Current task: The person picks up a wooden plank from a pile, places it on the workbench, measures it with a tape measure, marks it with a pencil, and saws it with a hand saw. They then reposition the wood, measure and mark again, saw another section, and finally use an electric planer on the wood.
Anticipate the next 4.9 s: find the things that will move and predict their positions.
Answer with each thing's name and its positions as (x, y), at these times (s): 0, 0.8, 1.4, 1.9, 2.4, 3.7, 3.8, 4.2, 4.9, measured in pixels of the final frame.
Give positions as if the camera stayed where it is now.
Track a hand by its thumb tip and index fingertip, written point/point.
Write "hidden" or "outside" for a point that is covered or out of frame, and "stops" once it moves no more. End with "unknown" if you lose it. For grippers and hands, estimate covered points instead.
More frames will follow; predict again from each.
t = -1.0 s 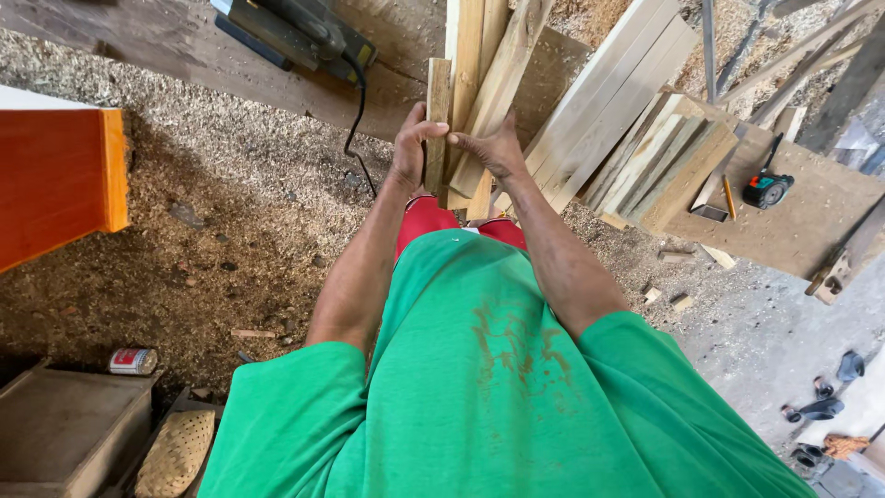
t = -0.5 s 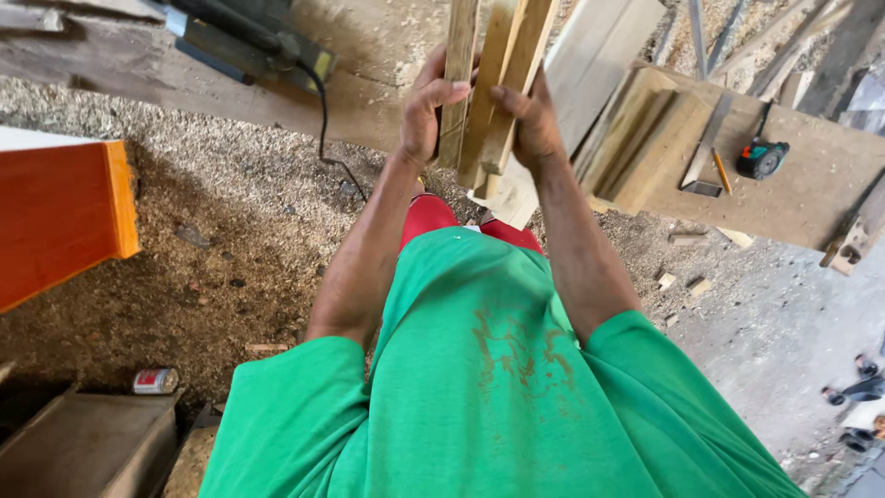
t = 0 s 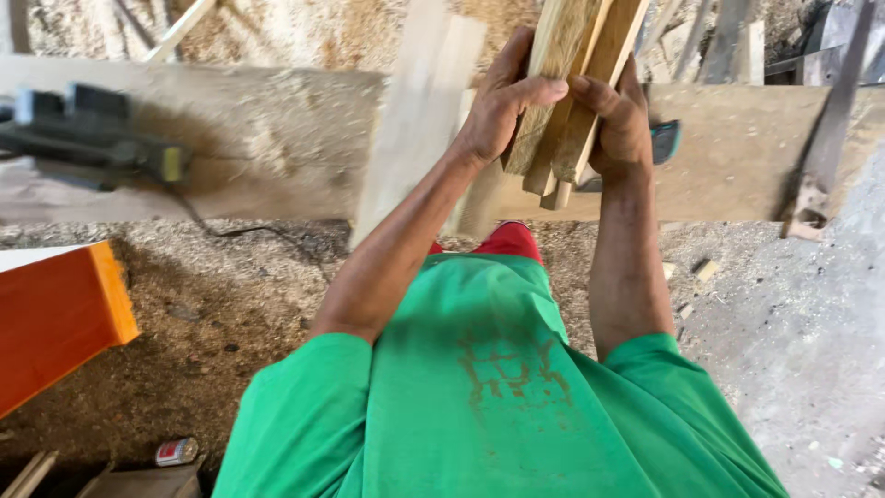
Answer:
short wooden plank: (548, 76) outside outside outside (317, 208) (182, 190) (170, 181) (155, 159) (145, 153)
bundle of wooden planks: (592, 76) outside outside stops
gray electric planer: (86, 138) (86, 138) (86, 138) (86, 138) (86, 138) (86, 138) (63, 123) (61, 124) (20, 152)
left hand: (553, 86)/(558, 30) outside outside outside (313, 240)/(308, 237) (115, 209)/(129, 231) (98, 194)/(108, 221) (83, 149)/(81, 187) (39, 136)/(33, 176)
right hand: (582, 84)/(592, 28) outside outside outside (362, 230)/(358, 207) (166, 163)/(161, 110) (151, 149)/(141, 93) (84, 133)/(107, 108) (59, 148)/(104, 153)

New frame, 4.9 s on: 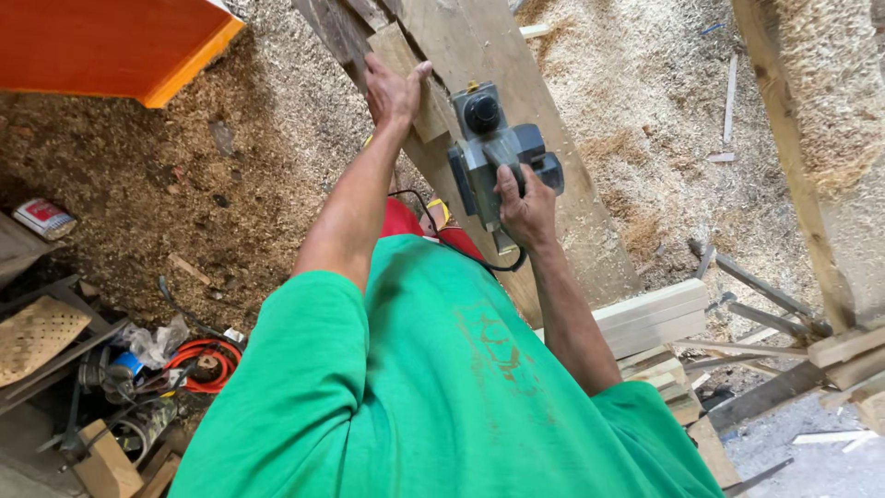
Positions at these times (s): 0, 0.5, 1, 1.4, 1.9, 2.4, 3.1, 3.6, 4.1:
short wooden plank: (411, 83) (404, 61) stops
gray electric planer: (495, 163) (458, 179) (437, 139) (419, 98) (377, 18) (449, 127) (480, 181) (470, 184) (454, 168)
left hand: (431, 62)/(376, 56) (368, 62)/(350, 62) (344, 73)/(348, 78) (342, 56)/(347, 63) (311, 5)/(315, 15) (446, 71)/(402, 55) (461, 141)/(440, 132) (425, 118)/(408, 105) (362, 94)/(362, 94)
right hand: (499, 168)/(498, 182) (459, 190)/(469, 192) (440, 146)/(452, 155) (419, 106)/(434, 116) (364, 9)/(382, 19) (428, 139)/(442, 133) (466, 210)/(477, 198) (464, 193)/(475, 189) (452, 175)/(465, 175)

